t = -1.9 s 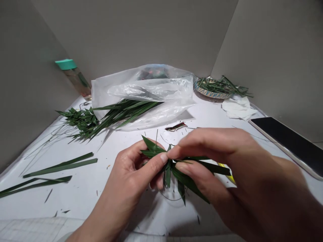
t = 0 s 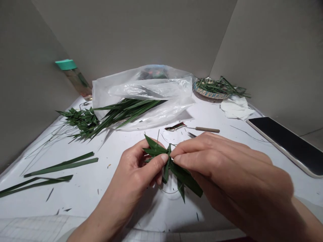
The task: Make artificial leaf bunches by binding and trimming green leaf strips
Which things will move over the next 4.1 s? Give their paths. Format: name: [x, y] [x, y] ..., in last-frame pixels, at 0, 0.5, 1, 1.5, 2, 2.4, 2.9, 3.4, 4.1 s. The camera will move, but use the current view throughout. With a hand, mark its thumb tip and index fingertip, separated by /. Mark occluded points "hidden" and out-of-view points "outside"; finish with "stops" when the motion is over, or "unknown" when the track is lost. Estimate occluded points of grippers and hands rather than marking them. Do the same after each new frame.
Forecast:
bound green leaf bunch: [169, 159] [166, 153] [166, 155] [166, 153] [156, 144] [158, 143] [176, 156] [167, 146] [171, 150]
left hand: [171, 155]/[166, 162] [170, 152]/[164, 158] [168, 149]/[158, 159] [167, 147]/[156, 160] [157, 138]/[153, 150] [160, 143]/[153, 151] [177, 153]/[174, 161] [164, 144]/[168, 153] [166, 148]/[165, 163]
right hand: [192, 164]/[186, 187] [182, 161]/[170, 173] [187, 165]/[176, 179] unknown

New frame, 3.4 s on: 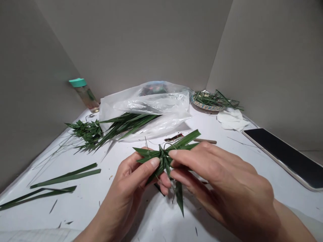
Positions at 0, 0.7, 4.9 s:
bound green leaf bunch: [165, 159] [167, 163] [194, 130]
left hand: [162, 157]/[165, 166] [164, 161]/[164, 175] unknown
right hand: [180, 175]/[165, 167] [192, 158]/[182, 148] [202, 128]/[204, 149]

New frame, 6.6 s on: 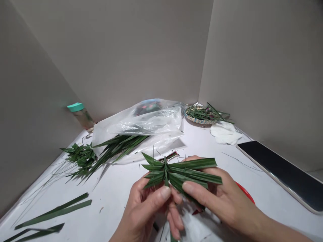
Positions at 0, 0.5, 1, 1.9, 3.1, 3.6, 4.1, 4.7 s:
bound green leaf bunch: [168, 173] [167, 171] [165, 171] [164, 175] [163, 169] [157, 170] [155, 173] [154, 174]
left hand: [171, 185]/[178, 197] [160, 172]/[170, 177] [156, 169]/[155, 173] [139, 166]/[166, 167] [151, 170]/[169, 183] unknown
right hand: [180, 178]/[185, 197] [187, 161]/[192, 180] [192, 158]/[187, 173] [183, 166]/[179, 168] [182, 170]/[182, 173] [176, 174]/[176, 173] [178, 170]/[180, 180] [180, 167]/[183, 177]

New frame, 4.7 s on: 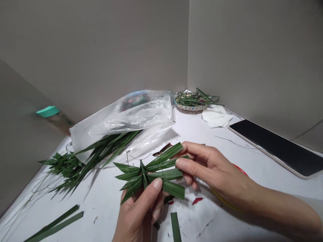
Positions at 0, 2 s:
bound green leaf bunch: [145, 174] [105, 163]
left hand: [162, 175]/[152, 209] [125, 159]/[123, 178]
right hand: [172, 162]/[177, 172] [222, 175]/[225, 180]

